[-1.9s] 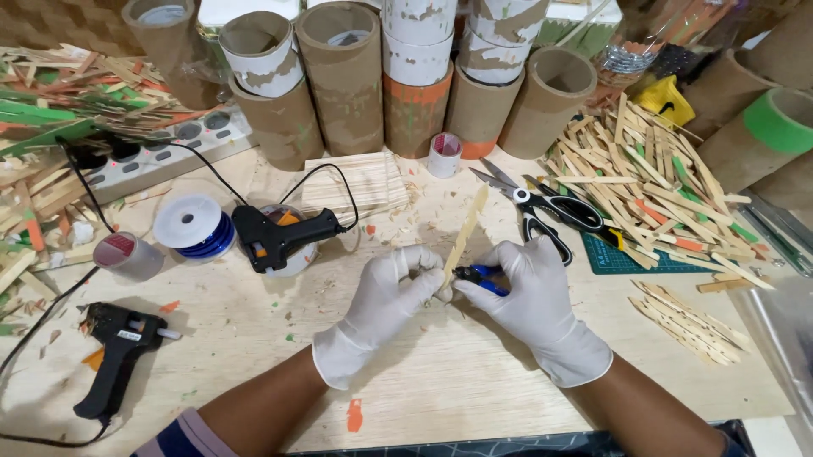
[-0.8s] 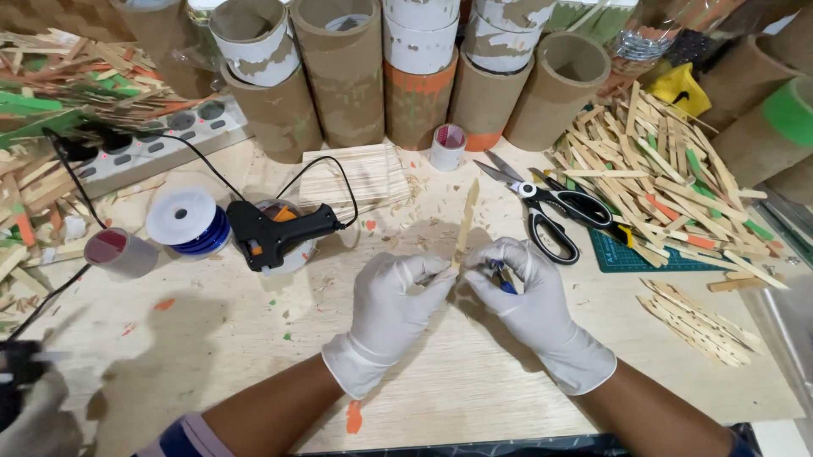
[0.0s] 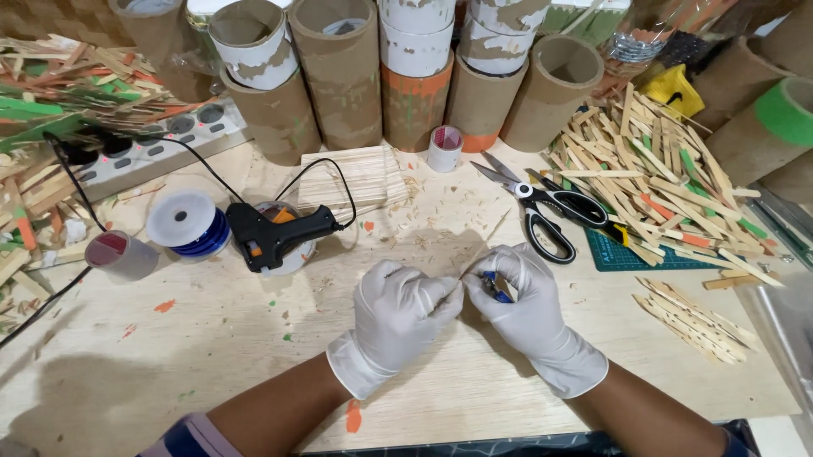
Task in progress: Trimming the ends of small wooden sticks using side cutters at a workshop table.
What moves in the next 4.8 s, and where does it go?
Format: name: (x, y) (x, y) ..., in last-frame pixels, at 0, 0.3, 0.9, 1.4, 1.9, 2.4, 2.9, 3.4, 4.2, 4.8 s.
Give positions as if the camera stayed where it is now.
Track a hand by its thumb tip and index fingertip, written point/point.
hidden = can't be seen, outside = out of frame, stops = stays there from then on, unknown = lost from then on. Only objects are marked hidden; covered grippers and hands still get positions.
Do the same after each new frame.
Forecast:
blue-handled side cutters: (497, 286) (501, 286) (499, 271) (488, 288) (483, 291) (492, 267) (560, 246) (796, 344) (710, 323) (718, 344)
notched pointed wooden stick: (481, 251) (481, 246) (469, 228) (448, 257) (439, 268) (433, 238) (500, 212) (743, 318) hidden hidden
left hand: (454, 280)/(446, 290) (462, 284)/(453, 292) (464, 274)/(462, 270) (443, 258)/(437, 245) (443, 260)/(435, 259) (406, 234)/(403, 219) (380, 229)/(402, 220) stops
right hand: (464, 279)/(470, 278) (471, 272)/(478, 279) (463, 269)/(470, 264) (455, 291)/(464, 285) (452, 300)/(456, 295) (461, 275)/(466, 265) (533, 256)/(546, 248) (765, 352)/(758, 329) (698, 309)/(719, 300) (705, 327)/(722, 325)

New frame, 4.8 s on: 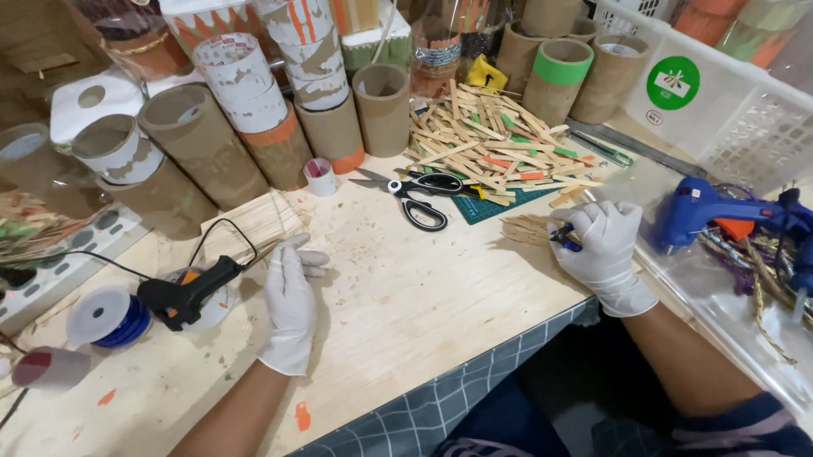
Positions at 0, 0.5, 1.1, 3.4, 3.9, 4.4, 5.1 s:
blue-handled side cutters: (565, 237) (556, 236) (575, 228) hidden hidden (522, 150) (448, 226)
right hand: (555, 229)/(559, 223) (551, 233)/(550, 220) (559, 221)/(563, 217) outside (665, 200)/(673, 175) (512, 133)/(508, 110) (437, 232)/(423, 219)

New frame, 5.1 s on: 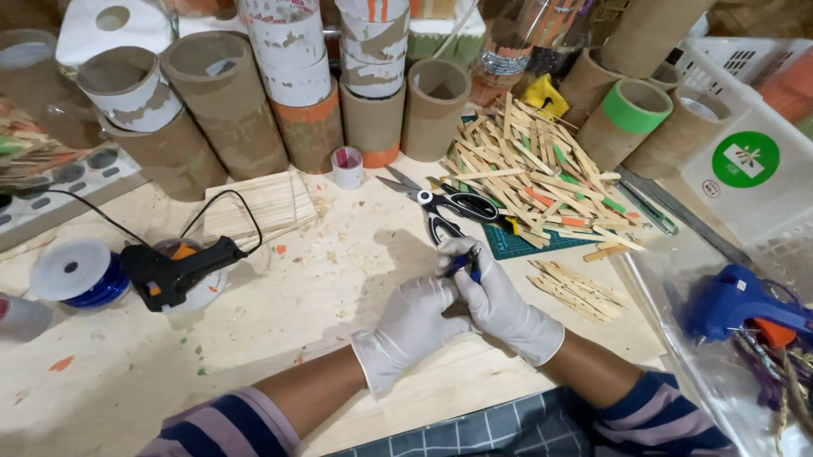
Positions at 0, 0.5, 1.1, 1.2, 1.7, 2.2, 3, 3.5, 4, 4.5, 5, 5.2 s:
blue-handled side cutters: (467, 264) (487, 262) (571, 197) (562, 202) (576, 192) (532, 202) (545, 199) (562, 190) (593, 184) (592, 186) (468, 272) (445, 295)
left hand: (480, 315)/(469, 294) (472, 310)/(467, 289) (411, 250)/(419, 240) (400, 242)/(412, 236) (395, 243)/(410, 239) (394, 243)/(409, 241) (407, 254)/(412, 239) (402, 254)/(410, 240) (401, 258)/(409, 241) (401, 257)/(410, 241) (392, 249)/(398, 233) (383, 245)/(387, 229)
right hand: (455, 268)/(442, 248) (475, 275)/(455, 242) (556, 190)/(562, 168) (551, 194)/(552, 176) (565, 189)/(552, 181) (516, 211)/(521, 208) (526, 208)/(533, 195) (545, 193)/(547, 194) (580, 194)/(579, 185) (579, 197)/(584, 185) (461, 292)/(481, 268) (428, 315)/(470, 283)

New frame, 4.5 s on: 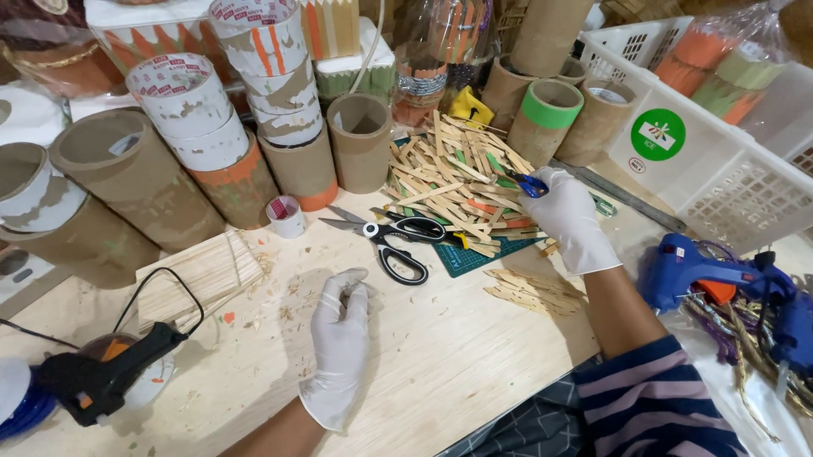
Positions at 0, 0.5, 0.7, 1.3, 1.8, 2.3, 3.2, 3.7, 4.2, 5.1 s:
blue-handled side cutters: (531, 185) (434, 296) (417, 323) stops
plain flat wooden stick: hidden hidden hidden (535, 175) (479, 221) (295, 319) (315, 305) (317, 305) (324, 305) (359, 314)
black and white scissors: (382, 235) (382, 235) (382, 235) (382, 235) (382, 235) (382, 235) (379, 233) (397, 238) (466, 210) (398, 338)
left hand: (360, 294)/(366, 276) (347, 289)/(351, 272) (338, 287)/(340, 269) (339, 285)/(342, 266) (363, 284)/(352, 259) (298, 319)/(321, 318) (318, 310)/(331, 301) (318, 310)/(333, 303) (328, 311)/(341, 304) (359, 317)/(365, 310)
right hand: (520, 199)/(523, 185) (426, 318)/(441, 288) (399, 347)/(434, 304) (527, 194)/(528, 197) (464, 219)/(463, 221) (402, 319)/(410, 317) (409, 272)/(422, 228) (425, 259)/(439, 237) (434, 259)/(425, 228) (410, 390)/(403, 359)

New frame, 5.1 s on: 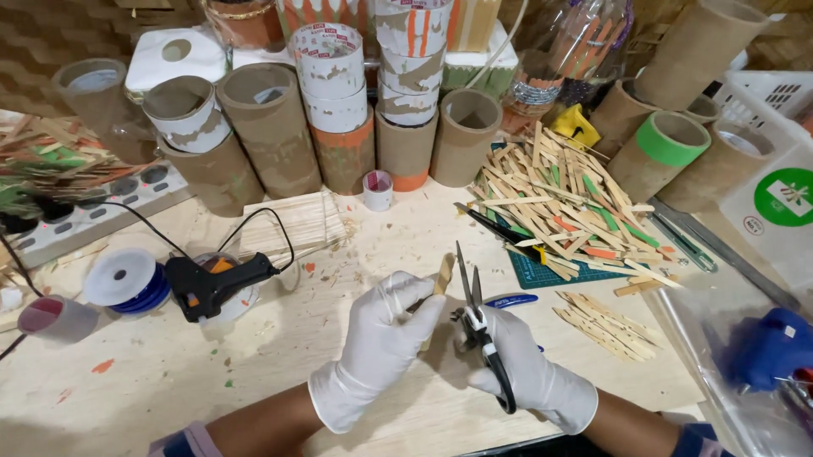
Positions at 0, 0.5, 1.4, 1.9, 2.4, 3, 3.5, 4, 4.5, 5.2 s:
plain flat wooden stick: (437, 294) (444, 312) (443, 319) (442, 321) (422, 299) (414, 199) (432, 213) (435, 229) (432, 230) (429, 236)
black and white scissors: (478, 325) (471, 324) (469, 320) (470, 320) (466, 323) (457, 217) (455, 246) (456, 239) stops
left hand: (437, 297)/(443, 293) (445, 318)/(453, 305) (446, 322)/(453, 309) (444, 319)/(453, 311) (422, 295)/(437, 297) (419, 202)/(422, 193) (430, 219)/(437, 196) (433, 226)/(434, 204) stops
right hand: (477, 378)/(466, 349) (471, 374)/(464, 364) (467, 369)/(469, 360) (468, 364)/(478, 360) (450, 355)/(451, 336) (427, 255)/(436, 238) (441, 287)/(440, 272) (435, 280)/(445, 275) (439, 285)/(449, 274) (441, 292)/(457, 275)

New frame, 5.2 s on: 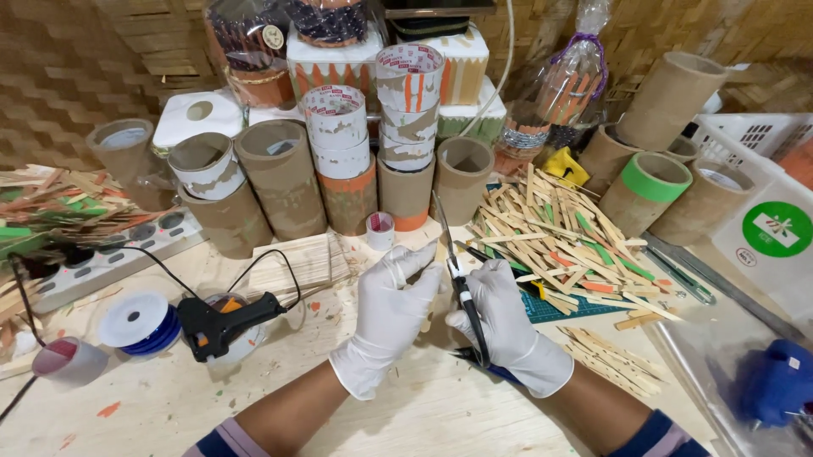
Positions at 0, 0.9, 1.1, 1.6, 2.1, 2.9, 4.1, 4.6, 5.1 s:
plain flat wooden stick: (433, 275) (423, 249) (444, 262) (458, 282) (459, 291) (457, 292) (408, 255) (441, 261) (437, 264)
black and white scissors: (457, 278) (496, 248) (513, 234) (518, 228) (512, 231) (511, 233) (463, 271) (459, 263) (455, 265)
left hand: (436, 268)/(436, 247) (430, 254)/(427, 243) (435, 260)/(434, 250) (444, 309)/(447, 290) (449, 322)/(456, 306) (458, 307)/(457, 295) (415, 273)/(413, 269) (440, 280)/(433, 253) (439, 282)/(435, 253)
right hand: (446, 330)/(461, 313) (438, 287)/(454, 278) (462, 269)/(475, 260) (469, 264)/(478, 258) (463, 266)/(475, 261) (463, 263)/(476, 261) (443, 292)/(467, 290) (435, 298)/(447, 287) (438, 297)/(446, 287)

